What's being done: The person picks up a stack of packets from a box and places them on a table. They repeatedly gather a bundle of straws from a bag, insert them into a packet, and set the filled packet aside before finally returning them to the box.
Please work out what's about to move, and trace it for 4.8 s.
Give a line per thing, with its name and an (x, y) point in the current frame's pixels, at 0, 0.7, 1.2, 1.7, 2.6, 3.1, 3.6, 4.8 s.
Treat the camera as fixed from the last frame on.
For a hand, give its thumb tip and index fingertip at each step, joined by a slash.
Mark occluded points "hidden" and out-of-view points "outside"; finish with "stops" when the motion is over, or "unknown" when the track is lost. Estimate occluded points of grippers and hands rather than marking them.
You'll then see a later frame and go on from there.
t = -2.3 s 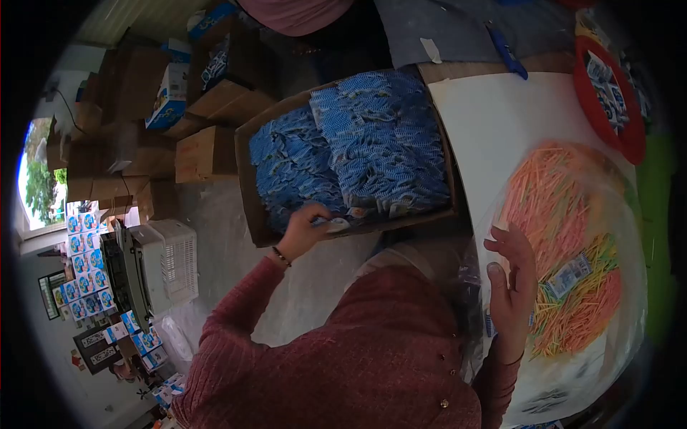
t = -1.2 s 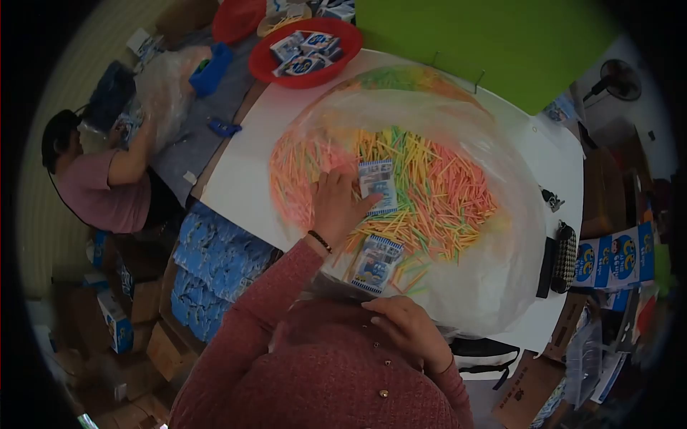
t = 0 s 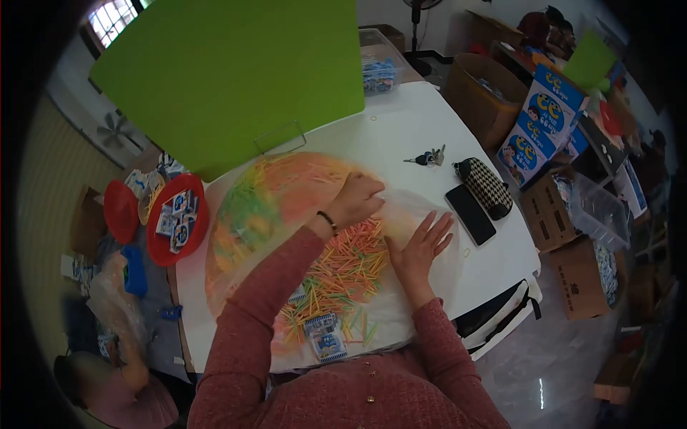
large clear plastic bag of colored straws: (322, 252) (318, 262) (317, 260) (309, 260) (307, 264) (307, 258) (306, 252) (306, 252)
stack of blue and white packets: (325, 337) (325, 337) (325, 337) (325, 337) (325, 337) (300, 289) (289, 318) (327, 335)
blue and white packet: (297, 293) (297, 293) (297, 293) (297, 293) (297, 293) (297, 293) (297, 293) (274, 286)
left hand: (378, 204)/(377, 199) (380, 191)/(369, 198) (327, 181)/(323, 158) (286, 369)/(291, 359) (246, 397)/(253, 382) (243, 303)/(222, 284) (279, 335)/(272, 320) (267, 285)/(269, 280)
right hand: (387, 238)/(435, 212) (414, 193)/(416, 183) (405, 226)/(405, 213) (393, 330)/(386, 326) (391, 348)/(382, 338) (300, 293)/(300, 272) (313, 335)/(310, 317) (331, 293)/(331, 282)

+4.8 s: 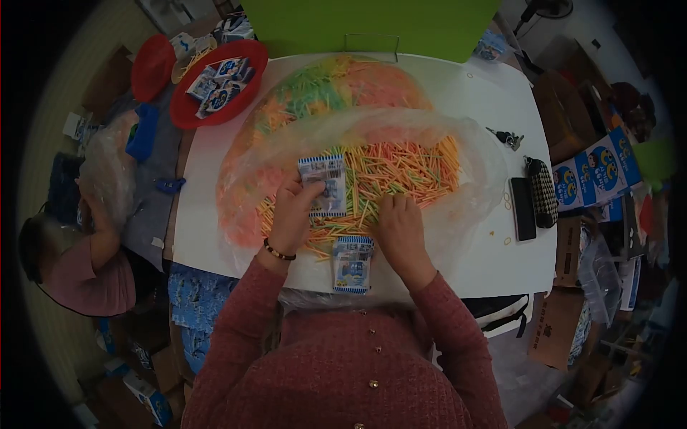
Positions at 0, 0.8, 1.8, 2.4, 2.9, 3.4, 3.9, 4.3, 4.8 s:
blue and white packet: (324, 186) (342, 189) (325, 202) (341, 202) (328, 189) (286, 226) (205, 248) stops
small bundle of colored straws: hidden (375, 180) (384, 173) (360, 173) (344, 175) hidden hidden hidden hidden
left hand: (321, 180)/(326, 176) (331, 182)/(341, 173) (316, 198)/(324, 192) (336, 213)/(341, 210) (328, 196)/(336, 176) (281, 228)/(280, 214) (187, 222)/(181, 219) (351, 263)/(329, 257) (350, 263)/(328, 260)
right hand: (378, 220)/(385, 208) (362, 193)/(363, 176) (372, 180)/(369, 181) (352, 179)/(345, 180) (351, 192)/(351, 164) (334, 227)/(330, 218) (407, 252)/(405, 251) (412, 227)/(422, 222) (392, 233)/(401, 223)

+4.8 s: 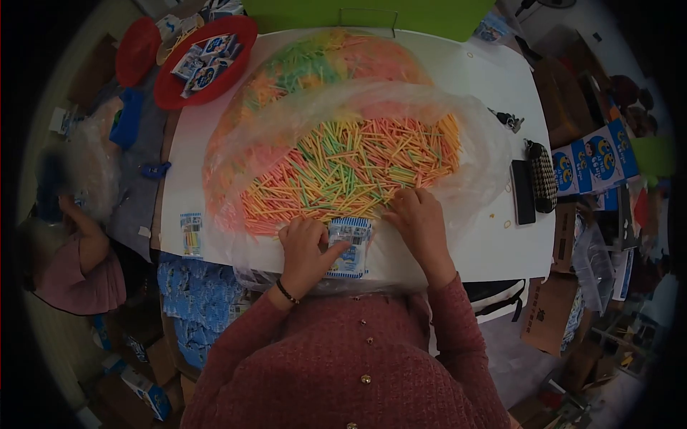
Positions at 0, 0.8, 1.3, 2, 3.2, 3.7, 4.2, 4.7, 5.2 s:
blue and white packet: (348, 241) (329, 215) (339, 203) (351, 194) (346, 195) (338, 200) (328, 195) (185, 229) (192, 227)
small bundle of colored straws: hidden (417, 171) (408, 152) (370, 167) (375, 168) (337, 194) hidden hidden hidden
left hand: (346, 246)/(323, 244) (323, 211)/(334, 204) (332, 200)/(342, 196) (343, 206)/(350, 198) (336, 205)/(342, 198) (332, 215)/(343, 199) (321, 223)/(316, 176) (173, 221)/(167, 209) (338, 245)/(319, 244)
right hand: (390, 214)/(401, 203) (411, 180)/(412, 172) (398, 155)/(396, 147) (361, 174)/(349, 161) (376, 169)/(367, 173) (334, 222)/(326, 181) (344, 196)/(348, 191) (378, 218)/(376, 207) (416, 234)/(416, 230)

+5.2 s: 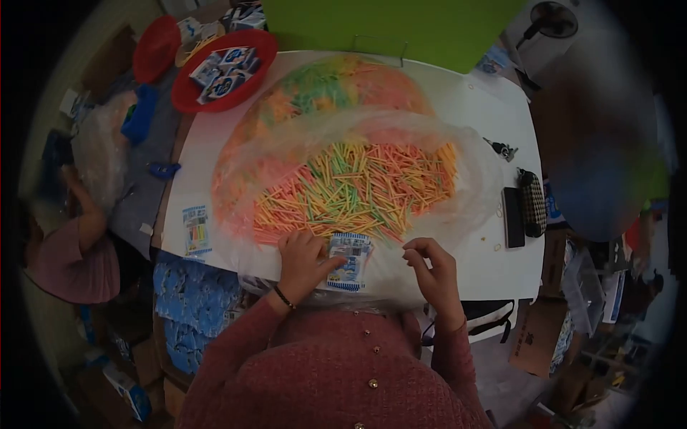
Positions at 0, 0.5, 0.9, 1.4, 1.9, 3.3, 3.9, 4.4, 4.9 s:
blue and white packet: hidden hidden (348, 251) (333, 240) (351, 237) (368, 232) (367, 237) (367, 214) (187, 231)
small bundle of colored straws: hidden hidden hidden (416, 185) (432, 206) (422, 218) (379, 225) hidden hidden
left hand: (340, 258)/(321, 256) (348, 264)/(327, 261) (343, 261)/(325, 262) (325, 239)/(334, 229) (346, 236)/(354, 237) (364, 236)/(372, 236) (360, 240)/(373, 231) (364, 230)/(370, 193) (187, 226)/(180, 218)
right hand: (413, 250)/(413, 247) (446, 155)/(450, 150) (439, 158)/(441, 156) (408, 188)/(415, 175) (428, 205)/(416, 201) (428, 210)/(416, 210) (372, 241)/(372, 208) (390, 217)/(394, 213) (448, 253)/(452, 236)

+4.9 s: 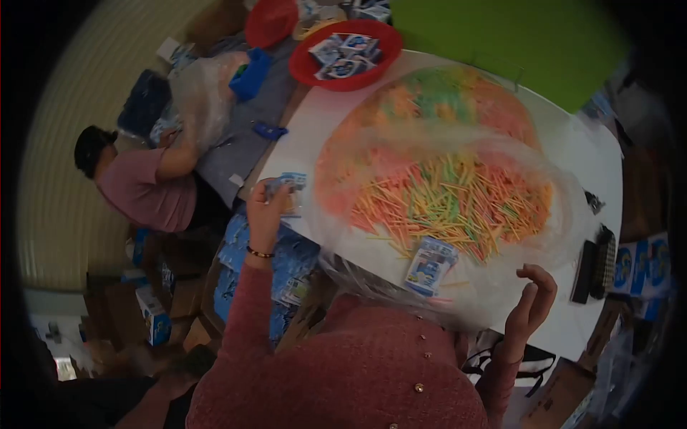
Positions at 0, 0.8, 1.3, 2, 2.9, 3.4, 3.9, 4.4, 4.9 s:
blue and white packet: hidden hidden hidden (432, 260) (430, 241) (459, 221) (449, 224) (449, 214) (461, 198)
small bundle of colored straws: hidden hidden hidden (504, 238) (497, 218) (485, 197) (496, 205) (489, 193) hidden
left hand: (287, 188)/(281, 179) (390, 201)/(392, 176) (425, 266)/(412, 254) (424, 257)/(412, 252) (424, 236)/(433, 222) (453, 210)/(465, 210) (440, 212)/(449, 215) (446, 218)/(451, 216) (449, 207)/(459, 191)
right hand: (527, 286)/(535, 270) (524, 337)/(544, 340) (522, 338)/(541, 340) (509, 247)/(512, 234) (485, 209)/(483, 200) (487, 195)/(482, 190) (489, 203)/(483, 202) (478, 195)/(467, 191) (475, 206)/(477, 191)

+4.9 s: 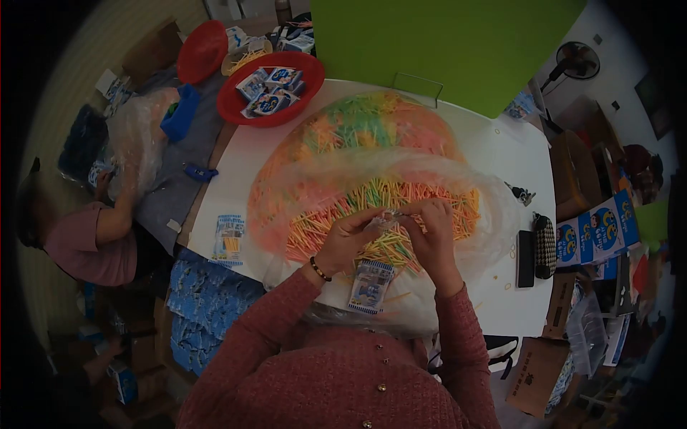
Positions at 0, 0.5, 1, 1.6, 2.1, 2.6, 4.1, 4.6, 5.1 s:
blue and white packet: (386, 220) (247, 234) (233, 239) stops
blue and white packet: hidden hidden hidden (370, 281) (352, 263) (363, 258) (354, 240) (348, 245) (358, 245)
small bundle of colored straws: hidden hidden hidden hidden (413, 243) (423, 230) (411, 205) (403, 217) (407, 210)
left hand: (377, 230)/(384, 214) (253, 236)/(254, 219) (235, 227)/(222, 206) (365, 285)/(351, 279) (350, 265)/(350, 259) (353, 251)/(361, 242) (343, 239)/(356, 235) (338, 242)/(348, 237) (351, 241)/(361, 237)
right hand: (401, 225)/(401, 212) (488, 292)/(495, 298) (486, 312)/(487, 316) (415, 261)/(417, 247) (418, 255)/(418, 249) (417, 232)/(414, 226) (411, 201)/(404, 203) (392, 232)/(401, 220) (406, 215)/(401, 213)

